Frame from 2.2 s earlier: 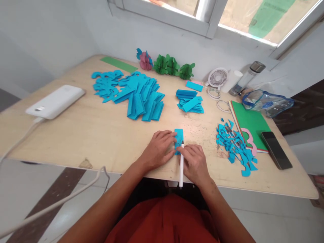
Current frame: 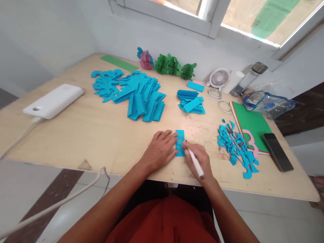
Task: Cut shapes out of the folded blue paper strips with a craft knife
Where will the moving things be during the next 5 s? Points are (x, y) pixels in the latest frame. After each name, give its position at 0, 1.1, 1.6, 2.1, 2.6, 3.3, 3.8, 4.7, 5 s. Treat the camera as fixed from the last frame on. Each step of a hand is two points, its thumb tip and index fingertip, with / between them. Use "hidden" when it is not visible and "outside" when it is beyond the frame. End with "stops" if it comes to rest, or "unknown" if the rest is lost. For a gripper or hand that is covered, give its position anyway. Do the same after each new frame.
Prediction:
white pen-shaped craft tool: (195, 161) (193, 130) (192, 131) (191, 132) (194, 134) (198, 138) (199, 144) stops
right hand: (186, 151)/(182, 144) (181, 131)/(180, 131) (180, 131)/(180, 132) (181, 132)/(180, 133) (184, 134)/(182, 135) (186, 138)/(185, 139) (187, 142)/(186, 143) stops

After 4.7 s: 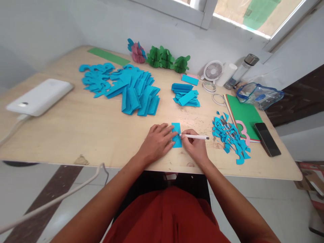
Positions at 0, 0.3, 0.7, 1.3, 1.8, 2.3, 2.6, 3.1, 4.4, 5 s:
white pen-shaped craft tool: (195, 136) (195, 136) (195, 136) (195, 136) (196, 136) (198, 140) (198, 144) (197, 145) (200, 151) (193, 152)
right hand: (183, 136)/(181, 137) (183, 135)/(182, 137) (183, 135)/(182, 136) (183, 135)/(182, 136) (183, 136)/(182, 137) (185, 139)/(184, 140) (186, 141)/(184, 143) (186, 142)/(184, 143) (186, 147)/(184, 148) (180, 150)/(177, 150)

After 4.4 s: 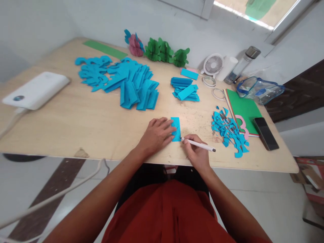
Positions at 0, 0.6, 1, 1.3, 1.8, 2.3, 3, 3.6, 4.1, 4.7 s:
white pen-shaped craft tool: (198, 144) (192, 145) (191, 146) (191, 146) (192, 146) (191, 146) (193, 146) (191, 146) (192, 146) (194, 146)
right hand: (185, 141)/(183, 142) (179, 144)/(176, 144) (178, 143)/(175, 144) (178, 143)/(175, 144) (179, 144)/(176, 143) (178, 143)/(176, 144) (180, 143)/(177, 143) (178, 143)/(175, 144) (180, 143)/(177, 143) (181, 142)/(179, 143)

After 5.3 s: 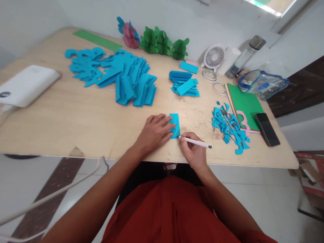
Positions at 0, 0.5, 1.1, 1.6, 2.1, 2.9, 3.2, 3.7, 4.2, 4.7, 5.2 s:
white pen-shaped craft tool: (195, 142) (197, 141) (199, 141) (187, 147) (186, 148) (187, 149) (194, 136) (187, 120) (185, 120) (186, 121) (188, 123)
right hand: (183, 139)/(180, 139) (184, 137)/(182, 138) (185, 135)/(183, 133) (180, 137)/(174, 130) (180, 138)/(174, 131) (180, 138)/(174, 131) (182, 129)/(177, 126) (175, 118)/(174, 120) (174, 119)/(173, 120) (175, 120)/(173, 121) (176, 122)/(175, 123)

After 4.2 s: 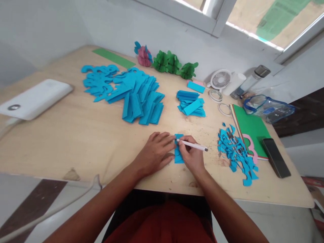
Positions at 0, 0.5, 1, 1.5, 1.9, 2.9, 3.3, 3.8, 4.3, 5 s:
white pen-shaped craft tool: (192, 144) (192, 146) (194, 148) (195, 150) (195, 150) (194, 150) (193, 150) (200, 155) (199, 162) (195, 158)
right hand: (180, 142)/(179, 143) (181, 144)/(179, 144) (182, 145)/(181, 146) (183, 147)/(182, 148) (183, 148)/(182, 148) (182, 148)/(180, 149) (180, 148)/(179, 149) (186, 152)/(184, 152) (185, 157)/(183, 158) (181, 154)/(179, 155)

